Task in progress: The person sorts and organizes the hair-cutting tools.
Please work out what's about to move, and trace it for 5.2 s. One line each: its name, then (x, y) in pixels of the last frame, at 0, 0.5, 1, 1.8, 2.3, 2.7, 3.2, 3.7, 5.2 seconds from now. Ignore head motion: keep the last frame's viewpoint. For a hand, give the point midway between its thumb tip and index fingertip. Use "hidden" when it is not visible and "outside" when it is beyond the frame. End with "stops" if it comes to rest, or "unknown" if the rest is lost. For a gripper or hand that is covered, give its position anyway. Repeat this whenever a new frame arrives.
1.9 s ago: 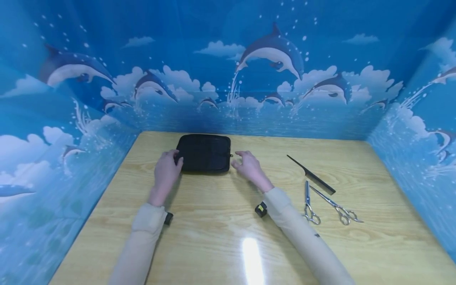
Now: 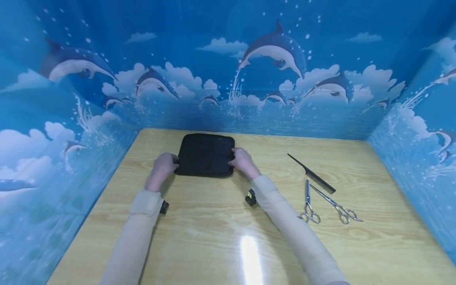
black zippered tool case: (205, 155) (208, 157) (214, 159) (218, 162) (221, 164) (223, 165) (226, 166) (233, 169) (246, 178)
left hand: (176, 161) (179, 163) (185, 167) (189, 169) (191, 170) (194, 171) (196, 172) (203, 175) (216, 185)
right hand: (230, 155) (234, 158) (240, 160) (244, 163) (247, 165) (249, 166) (253, 167) (259, 171) (273, 179)

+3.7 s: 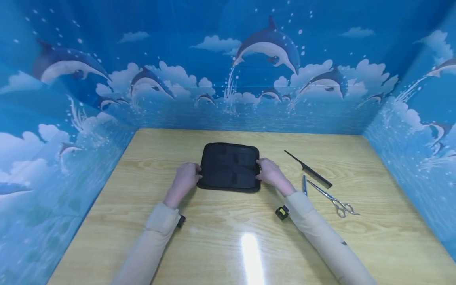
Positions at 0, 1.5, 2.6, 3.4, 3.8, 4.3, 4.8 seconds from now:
black zippered tool case: (229, 167) (243, 176) (247, 183) stops
left hand: (200, 174) (213, 183) (217, 191) stops
right hand: (256, 168) (270, 176) (276, 184) (276, 183) (302, 165) (321, 178) (319, 178)

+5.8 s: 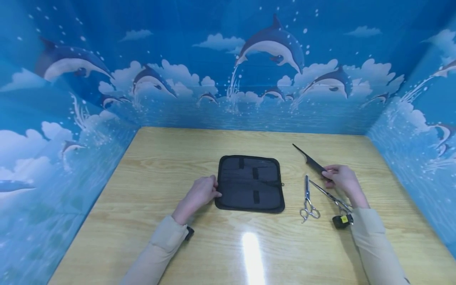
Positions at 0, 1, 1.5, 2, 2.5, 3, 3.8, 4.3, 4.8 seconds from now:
black tail comb: (312, 162) (260, 188) (238, 209) (238, 215) (239, 205) (238, 185) (247, 180) (247, 183) (226, 183)
left hand: (218, 192) (219, 180) (242, 191) (245, 197) (237, 184) (221, 167) (221, 168) (221, 176) (200, 176)
right hand: (323, 171) (279, 173) (249, 186) (243, 187) (241, 178) (245, 190) (258, 185) (261, 187) (268, 185)

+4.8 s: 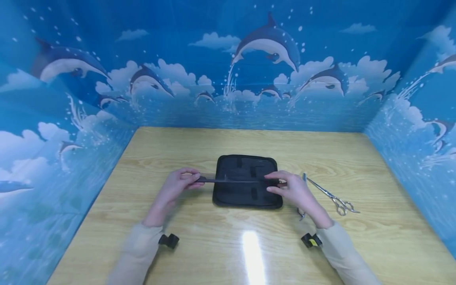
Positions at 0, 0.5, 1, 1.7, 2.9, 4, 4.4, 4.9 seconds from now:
black tail comb: (223, 181) (211, 187) (216, 189) (217, 191) (244, 192) stops
left hand: (198, 175) (190, 180) (196, 182) (197, 184) (215, 190) (218, 193) (217, 191) (214, 194)
right hand: (266, 184) (268, 188) (268, 190) (268, 190) (268, 191) (245, 186) (232, 192) (234, 193)

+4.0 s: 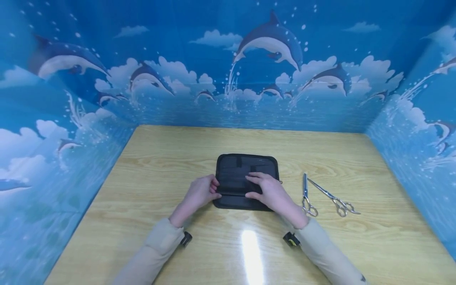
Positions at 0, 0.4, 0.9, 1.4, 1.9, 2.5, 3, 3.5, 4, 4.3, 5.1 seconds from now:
silver pointed hair-cutting scissors: (333, 198) (333, 198) (333, 198) (333, 198) (333, 198) (333, 198) (330, 199) (331, 199) (333, 193) (317, 178) (268, 166)
left hand: (218, 192) (217, 191) (214, 194) (217, 193) (217, 193) (217, 193) (217, 193) (217, 194) (217, 194) (218, 187) (244, 168)
right hand: (246, 186) (232, 192) (234, 192) (235, 194) (242, 192) (317, 188) (324, 196) (326, 196) (329, 188) (314, 173) (269, 161)

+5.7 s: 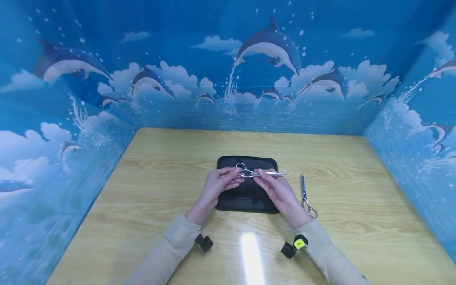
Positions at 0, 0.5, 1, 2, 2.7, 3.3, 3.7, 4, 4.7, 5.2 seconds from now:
silver pointed hair-cutting scissors: (260, 173) (257, 174) (232, 159) (215, 165) (231, 166) (237, 166) (237, 167) (241, 166) (245, 165) (245, 165)
left hand: (240, 170) (237, 170) (214, 158) (199, 161) (213, 165) (216, 166) (217, 167) (222, 168) (228, 167) (227, 167)
right hand: (259, 171) (257, 172) (283, 155) (276, 166) stops

